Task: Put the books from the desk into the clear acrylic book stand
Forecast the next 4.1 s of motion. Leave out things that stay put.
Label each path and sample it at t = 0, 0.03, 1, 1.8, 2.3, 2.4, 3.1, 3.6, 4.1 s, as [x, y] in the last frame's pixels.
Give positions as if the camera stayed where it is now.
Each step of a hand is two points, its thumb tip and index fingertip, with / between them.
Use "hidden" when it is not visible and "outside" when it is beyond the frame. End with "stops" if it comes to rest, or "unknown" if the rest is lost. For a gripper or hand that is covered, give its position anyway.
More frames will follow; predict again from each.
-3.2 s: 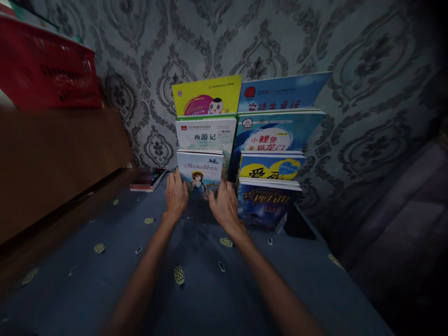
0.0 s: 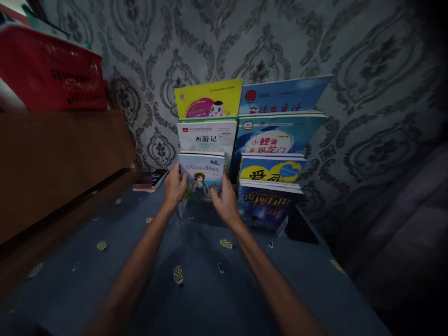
left hand: [185, 174]/[185, 161] [185, 174]/[185, 160] [183, 177]/[182, 160] [163, 210]/[167, 201] [152, 196]/[150, 188] [154, 192]/[151, 183] [153, 190]/[152, 185] [149, 190]/[152, 189] [149, 185]/[147, 187]
right hand: [211, 189]/[220, 168] [211, 189]/[221, 168] [216, 190]/[218, 171] [187, 252]/[178, 246] [176, 268]/[165, 258] stops

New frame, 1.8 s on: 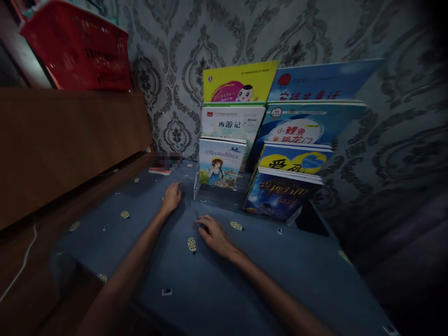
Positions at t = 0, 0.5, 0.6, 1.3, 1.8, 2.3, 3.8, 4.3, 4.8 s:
black and red paperback book: [165, 164] [164, 164] [165, 164] [164, 164] [165, 164] [166, 163] [160, 177] [169, 194] [171, 203]
left hand: [178, 191]/[182, 184] [168, 178]/[166, 171] [170, 175]/[167, 166] [169, 173]/[168, 168] [166, 172]/[167, 172] [165, 168]/[163, 170] [162, 184]/[164, 178] [175, 203]/[173, 201] [169, 193]/[162, 189]
right hand: [201, 228]/[192, 222] [191, 239]/[180, 231] stops

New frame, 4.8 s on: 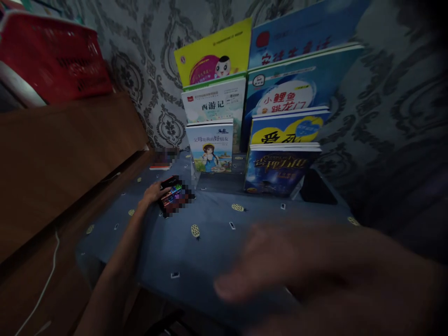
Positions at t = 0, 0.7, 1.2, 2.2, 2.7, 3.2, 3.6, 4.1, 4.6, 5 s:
black and red paperback book: [174, 196] [197, 222] [262, 236] [263, 236] [257, 234] [257, 234] [270, 243] [274, 247] [272, 246] [269, 244]
left hand: [170, 187]/[164, 184] [188, 209]/[177, 205] [226, 221]/[223, 214] [242, 221]/[246, 213] [235, 219]/[235, 208] [232, 249]/[238, 226] [237, 217]/[243, 214] [248, 218]/[249, 213] [249, 219]/[250, 213] [249, 229]/[252, 216]
right hand: [276, 287]/[251, 289] [230, 260]/[216, 259] [231, 254]/[221, 253] [267, 228]/[268, 213] [277, 228]/[276, 214] [278, 230]/[279, 217] [301, 276]/[305, 264] [262, 226]/[255, 213] [274, 216]/[263, 203] [274, 217]/[263, 204]

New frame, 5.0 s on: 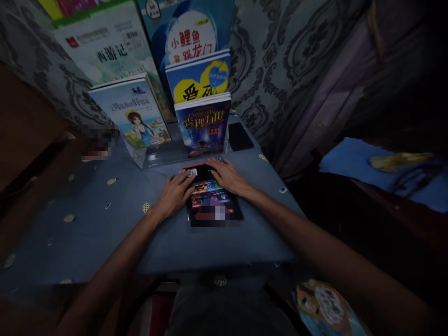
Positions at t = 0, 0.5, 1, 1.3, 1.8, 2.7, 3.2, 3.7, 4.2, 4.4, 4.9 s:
black and red paperback book: [211, 194] [210, 193] [207, 194] [208, 197] [210, 196] [203, 197] [205, 197] [208, 189] [195, 187] stops
left hand: [193, 188]/[196, 177] [197, 228]/[200, 202] [197, 227]/[199, 203] [198, 228]/[201, 204] [181, 203]/[185, 194] [196, 216]/[190, 195] [200, 224]/[195, 207] [194, 205]/[193, 211] [219, 198]/[211, 204] [210, 188]/[205, 187] [215, 176]/[200, 173]
right hand: [212, 171]/[204, 163] [212, 172]/[203, 164] [214, 195]/[208, 181] [224, 222]/[212, 204] [195, 243]/[185, 223] [224, 204]/[219, 185] [229, 210]/[224, 191] [253, 184]/[247, 180] [219, 155]/[210, 157] [219, 156]/[211, 158] [225, 157]/[217, 159]

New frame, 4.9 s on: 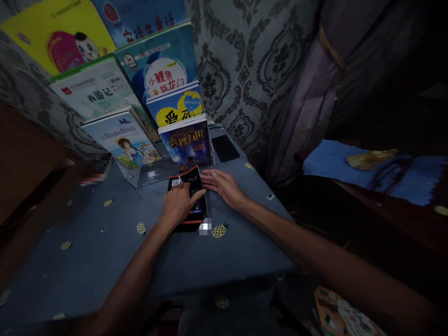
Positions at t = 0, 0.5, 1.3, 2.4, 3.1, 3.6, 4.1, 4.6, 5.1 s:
black and red paperback book: [188, 202] [182, 203] [187, 202] [186, 203] [186, 208] [184, 212] [182, 213] [183, 216] [174, 208]
left hand: [203, 190]/[190, 187] [190, 183]/[188, 189] [182, 194]/[180, 191] [183, 192]/[179, 182] [173, 204]/[173, 193] [180, 209]/[184, 196] [170, 219]/[167, 208] [177, 213]/[166, 206] [160, 208]/[158, 201]
right hand: [209, 171]/[202, 173] [207, 175]/[202, 170] [198, 184]/[192, 180] [193, 211]/[192, 191] [193, 233]/[193, 209] [186, 246]/[177, 239] [192, 239]/[184, 237] [194, 232]/[188, 231] [196, 207]/[199, 196]

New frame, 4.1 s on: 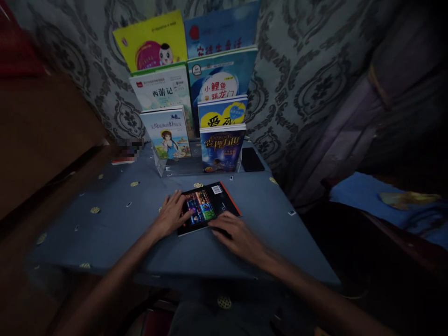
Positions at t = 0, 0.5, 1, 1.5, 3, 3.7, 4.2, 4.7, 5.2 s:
black and red paperback book: [205, 206] [205, 209] [199, 200] [196, 193] [207, 212] stops
left hand: [192, 210]/[189, 200] [200, 205]/[189, 198] [188, 196]/[184, 191] [183, 187]/[182, 182] [191, 201]/[197, 197] [208, 193]/[216, 189] [213, 203]/[224, 200] [216, 244]/[233, 242] [226, 239]/[227, 231]
right hand: [213, 231]/[205, 227] [215, 225]/[208, 223] [220, 204]/[224, 195] [208, 194]/[210, 198] [217, 194]/[213, 186] [227, 190]/[218, 177] [227, 190]/[218, 178] [226, 190]/[218, 180] [234, 203]/[222, 192]

